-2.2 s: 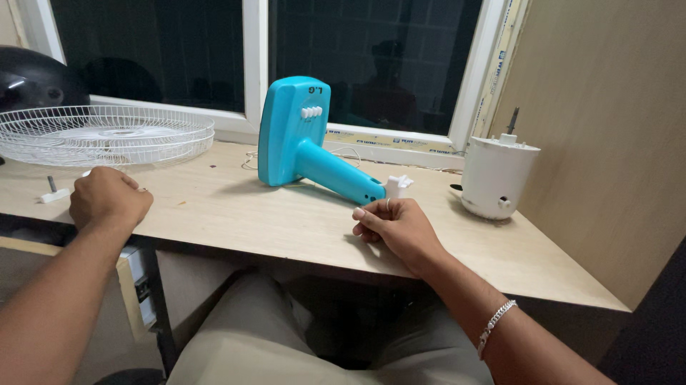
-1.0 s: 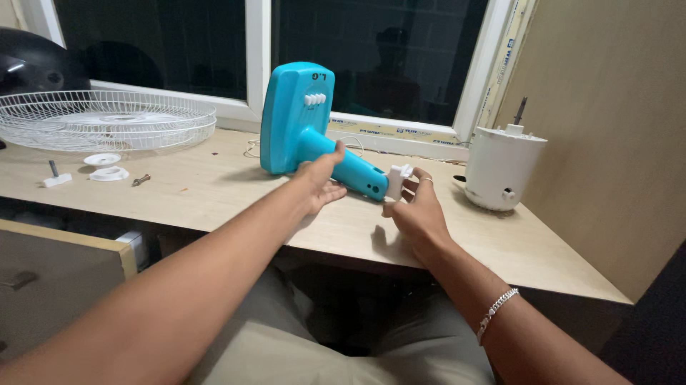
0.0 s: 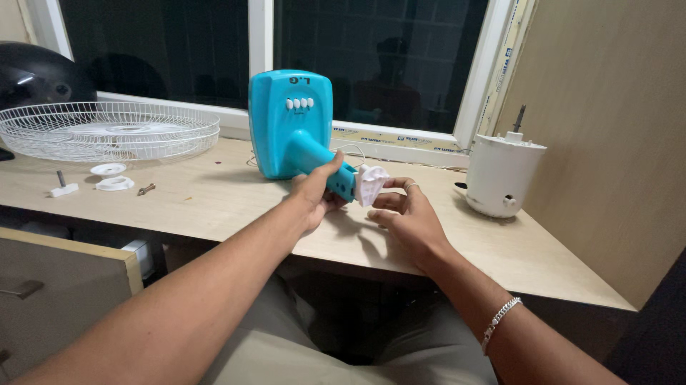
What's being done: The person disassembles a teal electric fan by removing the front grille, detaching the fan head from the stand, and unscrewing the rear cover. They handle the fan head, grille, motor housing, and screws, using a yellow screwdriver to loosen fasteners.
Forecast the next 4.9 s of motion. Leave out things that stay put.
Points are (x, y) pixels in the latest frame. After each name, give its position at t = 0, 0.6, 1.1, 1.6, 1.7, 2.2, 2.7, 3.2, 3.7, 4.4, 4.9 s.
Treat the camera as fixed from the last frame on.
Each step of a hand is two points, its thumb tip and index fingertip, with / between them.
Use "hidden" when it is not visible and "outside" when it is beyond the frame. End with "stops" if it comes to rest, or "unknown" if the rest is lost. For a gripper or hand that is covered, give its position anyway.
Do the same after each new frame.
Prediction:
teal fan stand base: (298, 136) (343, 134) (339, 132) (340, 132) (340, 132) (340, 132) (341, 132) (340, 132) (342, 134) stops
white plastic neck joint: (370, 184) (348, 211) (361, 198) (365, 199) (364, 199) (363, 198) (365, 203) (365, 203) (388, 189) (389, 190) (473, 198)
left hand: (340, 154)/(336, 171) (347, 158)/(351, 175) (353, 159)/(337, 173) (363, 175)/(345, 176) (361, 173)/(342, 175) (362, 172)/(345, 175) (364, 172)/(350, 176) (363, 171)/(357, 177) (353, 180)/(351, 181) (363, 184)/(350, 161) (441, 237)/(436, 216)
right hand: (373, 212)/(384, 186) (354, 225)/(353, 207) (365, 205)/(364, 200) (366, 204)/(370, 204) (365, 207)/(370, 202) (364, 203)/(369, 184) (353, 212)/(357, 185) (363, 203)/(365, 182) (387, 182)/(388, 175) (406, 174)/(400, 180) (468, 194)/(477, 185)

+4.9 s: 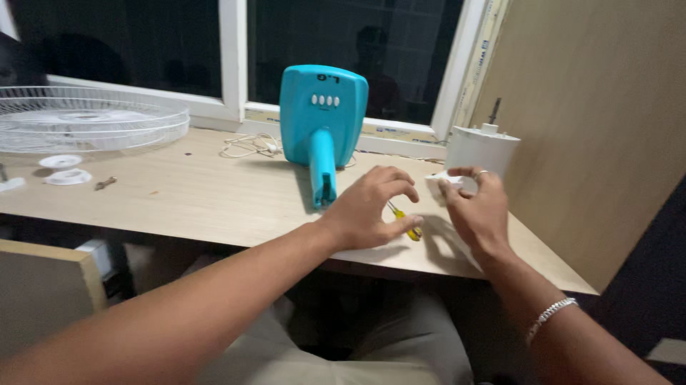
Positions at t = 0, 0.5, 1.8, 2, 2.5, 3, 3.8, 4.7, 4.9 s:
teal fan stand base: (323, 126) (323, 126) (323, 126) (323, 126) (324, 128) (325, 128) (315, 128) (284, 129) (283, 129)
white plastic neck joint: (448, 186) (507, 223) stops
left hand: (417, 225)/(413, 204) (484, 242)/(473, 219) (355, 162)/(355, 150) (311, 155)/(303, 146) (321, 172)/(309, 170) (312, 170)/(301, 161) (257, 142)/(232, 135) (258, 144)/(229, 135) (259, 146)/(244, 142)
right hand: (444, 182)/(451, 174) (496, 228)/(499, 214) (382, 193)/(385, 191) (347, 181)/(360, 175) (309, 202)/(345, 182) (329, 202)/(356, 180) (339, 202)/(369, 176) (344, 186)/(359, 169) (344, 186)/(358, 171)

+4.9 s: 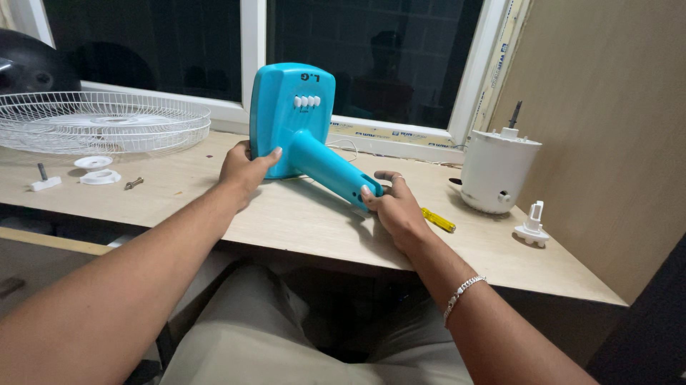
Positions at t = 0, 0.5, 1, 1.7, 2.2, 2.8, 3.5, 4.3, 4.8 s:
teal fan stand base: (303, 135) (305, 135) (306, 137) (327, 144) (358, 139) (342, 140) (349, 138) (348, 137) (360, 139)
left hand: (279, 151)/(265, 148) (278, 153)/(266, 151) (283, 157)/(264, 152) (315, 175)/(294, 170) (332, 201)/(331, 198) (295, 155)/(278, 145) (306, 181)/(297, 169) (312, 185)/(302, 170) (323, 174)/(315, 180)
right hand: (363, 192)/(377, 176) (367, 191)/(375, 181) (370, 197)/(394, 178) (348, 202)/(350, 197) (338, 195)/(342, 174) (355, 198)/(345, 183) (357, 206)/(357, 184) (390, 204)/(392, 188) (422, 217)/(434, 221)

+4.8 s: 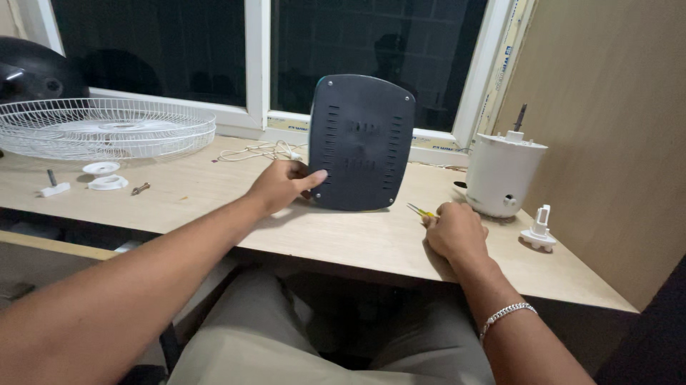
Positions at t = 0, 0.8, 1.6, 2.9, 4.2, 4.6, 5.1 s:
teal fan stand base: (360, 142) (379, 143) stops
yellow screwdriver: (427, 215) (372, 205) (369, 207) (367, 212) (368, 215) (383, 212) (376, 212)
left hand: (324, 177)/(316, 183) (343, 192)/(345, 187) (339, 197)/(340, 186) stops
right hand: (424, 220)/(436, 224) (380, 200)/(375, 216) (375, 196)/(369, 219) (360, 212)/(361, 199) (363, 211)/(360, 203) (360, 198)/(379, 198) (360, 208)/(372, 206)

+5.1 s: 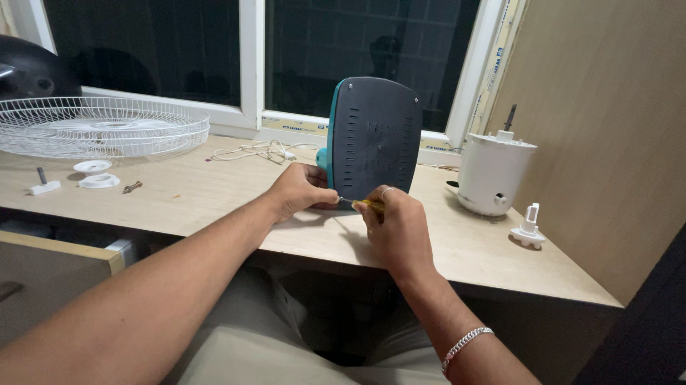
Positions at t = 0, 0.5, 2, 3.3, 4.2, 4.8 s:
yellow screwdriver: (371, 204) (374, 205) (374, 201) (378, 200) (399, 207) (388, 206)
left hand: (334, 199)/(336, 184) (335, 199)/(336, 184) (335, 200)/(335, 184) (336, 198)/(333, 173) (347, 208)/(350, 198) (346, 206)/(346, 199)
right hand: (356, 206)/(368, 204) (357, 201)/(364, 199) (365, 205)/(361, 188) (367, 203)/(376, 179) (406, 179)/(407, 209) (371, 198)/(374, 201)

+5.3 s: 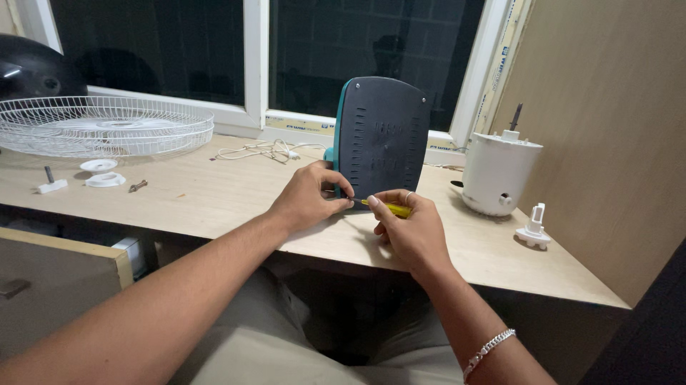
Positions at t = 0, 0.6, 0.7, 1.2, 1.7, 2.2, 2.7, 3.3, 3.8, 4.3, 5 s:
yellow screwdriver: (389, 209) (381, 208) (376, 207) (378, 204) (382, 204) (379, 200) stops
right hand: (369, 201)/(374, 204) (367, 213)/(370, 208) (361, 209)/(373, 203) (364, 207)/(372, 200) (367, 199)/(380, 196) (370, 205)/(374, 195) (375, 203)/(379, 189) stops

